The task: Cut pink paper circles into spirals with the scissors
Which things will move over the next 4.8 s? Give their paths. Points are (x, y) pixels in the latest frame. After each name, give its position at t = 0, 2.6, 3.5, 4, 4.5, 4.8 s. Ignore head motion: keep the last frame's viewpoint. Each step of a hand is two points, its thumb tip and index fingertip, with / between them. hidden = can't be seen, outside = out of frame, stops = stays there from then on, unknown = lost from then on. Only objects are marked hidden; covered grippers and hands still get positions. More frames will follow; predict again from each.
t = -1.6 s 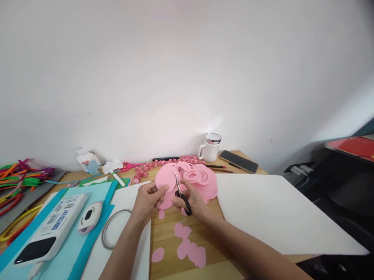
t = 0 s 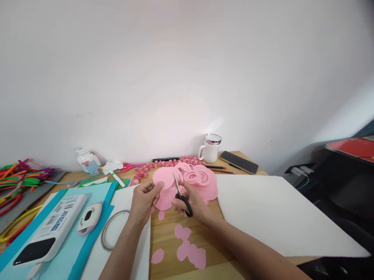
left hand: (165, 183)/(157, 193) (171, 188)/(163, 195) (174, 189)/(165, 198) (172, 187)/(163, 196) (170, 184)/(166, 193) (172, 188)/(166, 197)
right hand: (169, 203)/(173, 187) (167, 207)/(172, 180) (168, 210)/(174, 179) (169, 205)/(173, 180) (169, 207)/(172, 186) (170, 207)/(176, 181)

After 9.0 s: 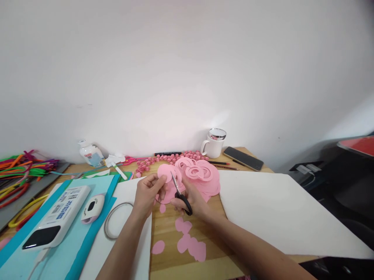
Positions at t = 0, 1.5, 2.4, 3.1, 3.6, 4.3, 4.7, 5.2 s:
left hand: (167, 177)/(165, 185) (169, 179)/(166, 185) (173, 183)/(166, 192) (168, 178)/(162, 186) (168, 177)/(166, 187) (170, 179)/(164, 189) (166, 176)/(164, 184) (170, 181)/(165, 190)

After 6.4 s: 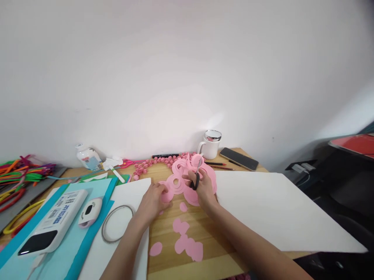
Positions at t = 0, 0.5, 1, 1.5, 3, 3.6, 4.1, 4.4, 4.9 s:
black-handled scissors: (196, 177) (192, 178) (191, 179) (187, 181) (190, 180) (198, 177) (197, 155) (189, 156) (213, 126)
pink paper circle: (165, 193) (165, 192) (165, 192) (165, 193) hidden (165, 193) (165, 194) (165, 194) (162, 185)
pink paper spiral: hidden hidden hidden hidden (180, 166) (180, 166) (184, 164) (183, 164) (191, 126)
left hand: (167, 202)/(168, 196) (165, 199)/(166, 201) (165, 196)/(166, 203) (167, 190)/(165, 194) unknown
right hand: (187, 169)/(193, 169) (190, 166)/(189, 174) (186, 170)/(184, 172) (179, 178)/(176, 180) (182, 176)/(179, 174) (190, 171)/(194, 166) (186, 156)/(191, 154) (185, 157)/(190, 157) (201, 124)/(207, 125)

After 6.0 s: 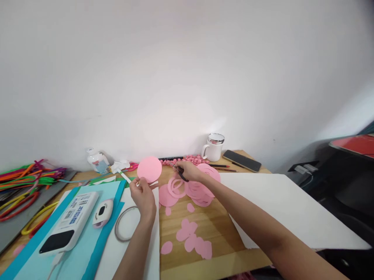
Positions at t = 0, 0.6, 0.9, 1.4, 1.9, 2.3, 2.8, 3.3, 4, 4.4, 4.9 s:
black-handled scissors: (181, 172) (201, 145) (204, 169) (191, 178) (185, 192) (192, 182) (187, 188) (185, 192) stops
pink paper circle cut into a spiral: (178, 186) (194, 174) (188, 182) (191, 179) (195, 177) stops
pink paper circle: (150, 170) (155, 171) (162, 172) (173, 177) (161, 170) (162, 177) (163, 171) (168, 174) stops
left hand: (144, 177)/(141, 177) (150, 177)/(146, 177) (158, 178)/(153, 178) (176, 184)/(172, 183) (169, 177)/(167, 183) (168, 180)/(168, 181) (170, 178)/(171, 183) (176, 181)/(174, 191) (176, 181)/(175, 191) (177, 184)/(173, 196) (177, 184)/(172, 196)
right hand: (179, 174)/(177, 172) (195, 151)/(198, 148) (195, 174)/(198, 168) (181, 181)/(187, 178) (175, 202)/(177, 191) (182, 180)/(186, 178) (176, 194)/(179, 188) (174, 202)/(177, 192) (173, 198)/(179, 195) stops

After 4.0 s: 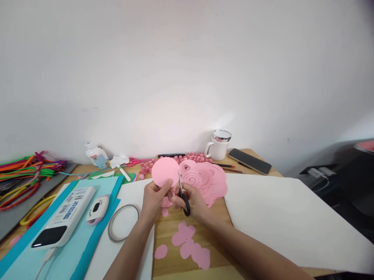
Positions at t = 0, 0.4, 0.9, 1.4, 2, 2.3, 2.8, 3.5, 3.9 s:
left hand: (174, 181)/(173, 192) (176, 185)/(169, 197) (175, 185)/(169, 197) (174, 181)/(174, 195) (178, 186)/(172, 200) (178, 186)/(172, 201) (177, 184)/(175, 197) (177, 187)/(170, 201) (176, 182)/(173, 197)

